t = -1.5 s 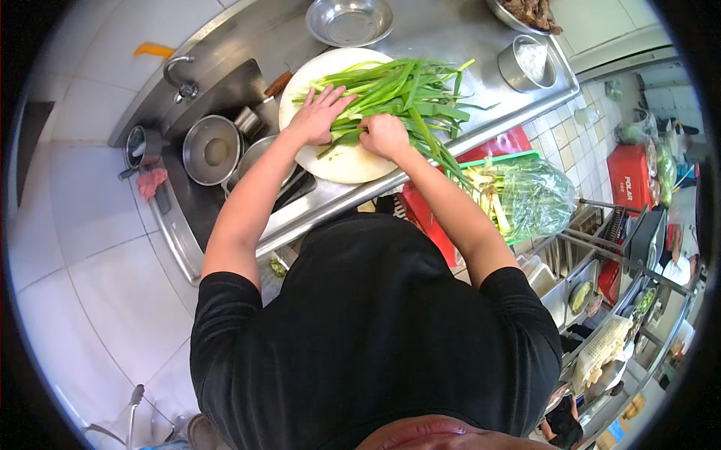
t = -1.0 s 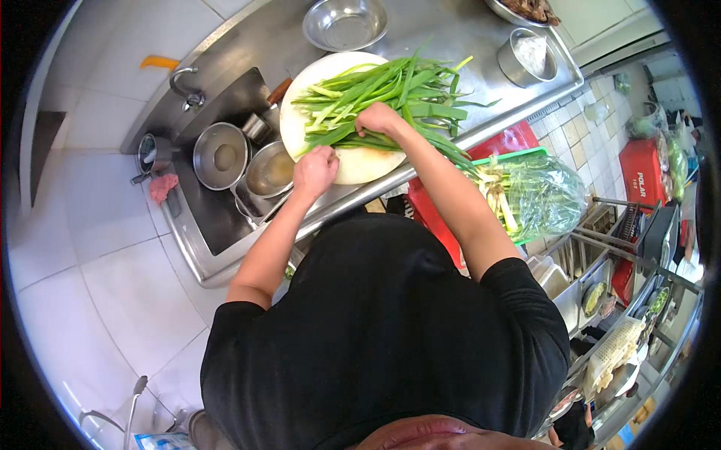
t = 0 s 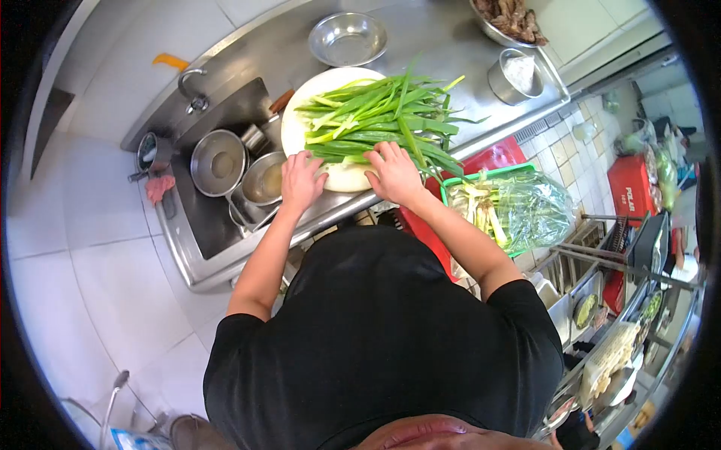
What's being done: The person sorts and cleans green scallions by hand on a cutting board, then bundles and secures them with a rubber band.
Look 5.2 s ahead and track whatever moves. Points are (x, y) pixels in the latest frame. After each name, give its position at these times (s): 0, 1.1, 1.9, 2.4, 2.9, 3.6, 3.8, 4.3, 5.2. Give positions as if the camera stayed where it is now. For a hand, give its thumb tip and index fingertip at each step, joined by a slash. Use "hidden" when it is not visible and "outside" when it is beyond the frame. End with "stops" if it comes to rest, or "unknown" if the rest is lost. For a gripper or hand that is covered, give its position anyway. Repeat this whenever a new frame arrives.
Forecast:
loose green scallion leaf: hidden (471, 108) (507, 123) (501, 140) (432, 125) (441, 99) (436, 93) (387, 96) hidden
left hand: (325, 176)/(321, 157) (334, 135)/(350, 119) (351, 135)/(353, 111) (434, 121)/(434, 118) (429, 129)/(426, 126) (427, 122)/(426, 111) (382, 115)/(384, 113) (243, 275)/(246, 274) (363, 133)/(365, 111)
right hand: (372, 173)/(367, 153) (463, 117)/(469, 122) (486, 121)/(485, 122) (490, 153)/(496, 144) (429, 132)/(431, 131) (430, 105)/(416, 103) (429, 95)/(416, 97) (394, 94)/(390, 99) (363, 134)/(374, 113)

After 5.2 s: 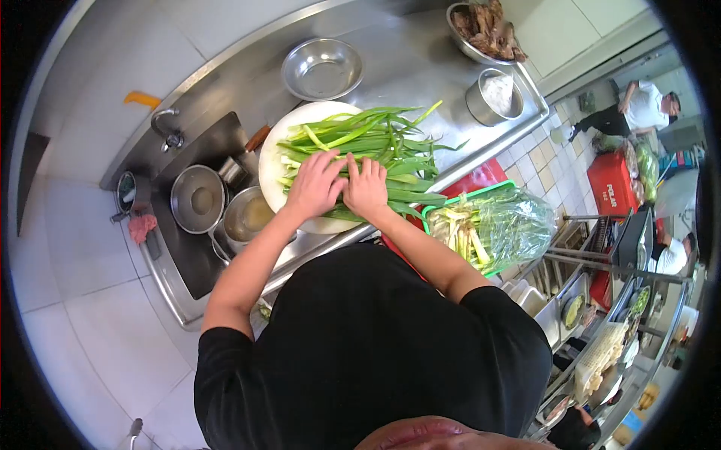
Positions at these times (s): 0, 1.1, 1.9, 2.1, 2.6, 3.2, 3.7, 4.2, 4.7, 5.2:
bunch of green scallions: (360, 157) (357, 165) (358, 165) (355, 166) (356, 167) (357, 167) (353, 173) (353, 168) stops
small scallion leaf scrap: hidden hidden hidden hidden hidden hidden hidden hidden (257, 204) (239, 353)
left hand: (343, 180)/(343, 157) (353, 157)/(346, 155) (347, 144)/(350, 131) (338, 133)/(341, 122) (330, 120)/(327, 113) (327, 171)/(329, 162) (321, 140)/(322, 139) (313, 169)/(315, 179) (285, 215)/(290, 212) (226, 316)/(218, 304)
right hand: (342, 177)/(352, 153) (357, 157)/(358, 151) (360, 126)/(367, 115) (360, 124)/(363, 116) (364, 120)/(372, 110) (375, 172)/(380, 163) (328, 148)/(336, 122) (330, 146)/(330, 151) (268, 196)/(277, 182) (364, 152)/(371, 148)

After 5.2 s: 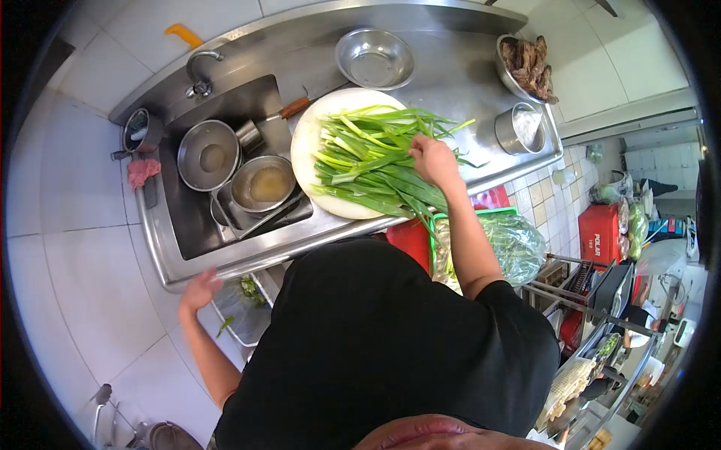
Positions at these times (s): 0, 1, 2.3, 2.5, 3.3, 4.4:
bunch of green scallions: (383, 160) (383, 160) (410, 171) (411, 168) (419, 166) (420, 165)
left hand: (219, 283)/(212, 269) (392, 180)/(387, 182) (389, 126)/(387, 126) (388, 147)/(392, 128) (435, 146)/(431, 129) (437, 165)/(432, 158)
right hand: (410, 148)/(416, 146) (397, 189)/(406, 190) (444, 158)/(450, 159) (437, 180)/(442, 180) (441, 169)/(442, 170) (438, 169)/(434, 161)

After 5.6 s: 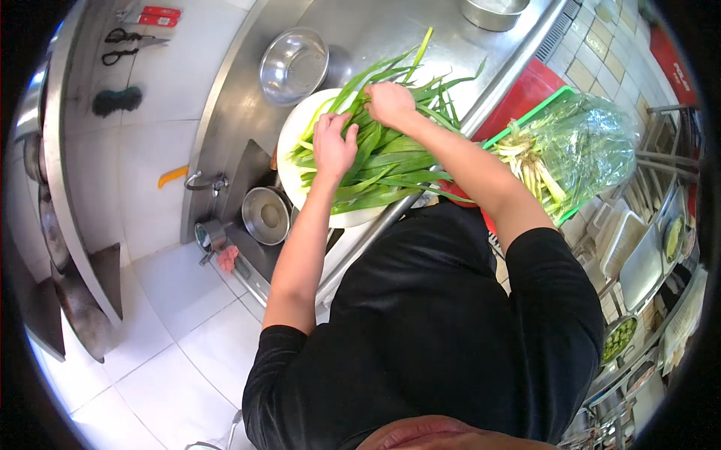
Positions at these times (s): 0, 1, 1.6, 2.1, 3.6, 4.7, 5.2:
small scallion leaf scrap: hidden hidden hidden (341, 116) (305, 285) (349, 319) hidden
wilted scallion leaf scrap: hidden hidden hidden hidden hidden (403, 63) (316, 311)
left hand: (354, 123)/(348, 112) (368, 108)/(361, 103) (355, 118)/(359, 128) (335, 114)/(345, 120) (310, 292)/(312, 292) (344, 315)/(345, 309) (299, 294)/(306, 286)
right hand: (367, 106)/(369, 95) (375, 98)/(371, 88) (369, 98)/(365, 80) (342, 106)/(349, 104) (405, 76)/(411, 75) (380, 54)/(379, 50) (320, 320)/(304, 313)

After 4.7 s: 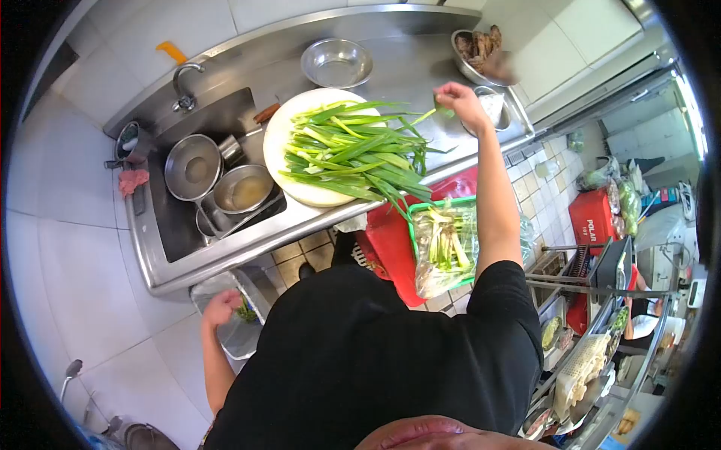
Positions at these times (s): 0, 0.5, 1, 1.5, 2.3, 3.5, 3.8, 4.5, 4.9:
bunch of green scallions: (351, 148) (351, 148) (351, 148) (358, 147) (366, 149) (366, 136) stops
wilted scallion leaf scrap: (444, 109) (236, 267) (226, 308) hidden hidden hidden hidden hidden hidden
left hand: (240, 299)/(240, 295) (219, 243)/(232, 237) (227, 313)/(219, 303) (302, 185)/(292, 153) (323, 170)/(338, 119) (317, 139)/(326, 116) (314, 154)/(331, 108) (313, 139)/(319, 120) (312, 141)/(318, 118)
right hand: (438, 96)/(436, 94) (246, 274)/(233, 256) (318, 232)/(323, 211) (332, 183)/(347, 131) (345, 161)/(348, 130) (331, 156)/(335, 102) (350, 146)/(349, 111) (364, 143)/(356, 105) (345, 138)/(350, 77)

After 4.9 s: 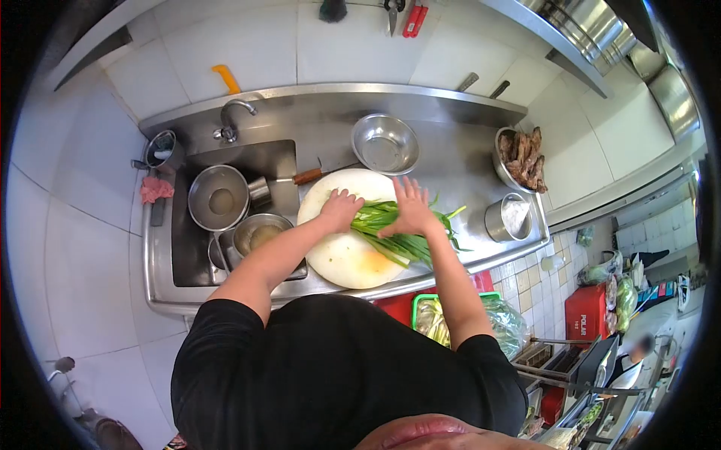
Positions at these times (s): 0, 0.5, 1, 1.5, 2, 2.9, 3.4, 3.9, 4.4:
bunch of green scallions: (394, 227) (394, 223) (399, 222) (394, 226) (398, 229) (401, 233) (387, 242) stops
thin green rubber band: hidden hidden hidden hidden (296, 218) (324, 245) (297, 248) (314, 211) (319, 223)
scallion leaf with pale wilted end: hidden hidden hidden hidden hidden hidden (360, 181) (338, 230) (344, 253)
left hand: (346, 223)/(358, 201) (379, 138)/(371, 114) outside (375, 9)/(375, 6) (301, 209)/(297, 217) (335, 252)/(341, 228) (309, 248)/(310, 229) (326, 205)/(326, 213) (328, 213)/(331, 224)
right hand: (381, 235)/(399, 174) (356, 230)/(366, 201) (361, 230)/(366, 202) (361, 232)/(366, 202) (355, 230)/(367, 203) (378, 212)/(381, 196) (366, 182)/(362, 180) (339, 212)/(337, 203) (340, 222)/(339, 222)

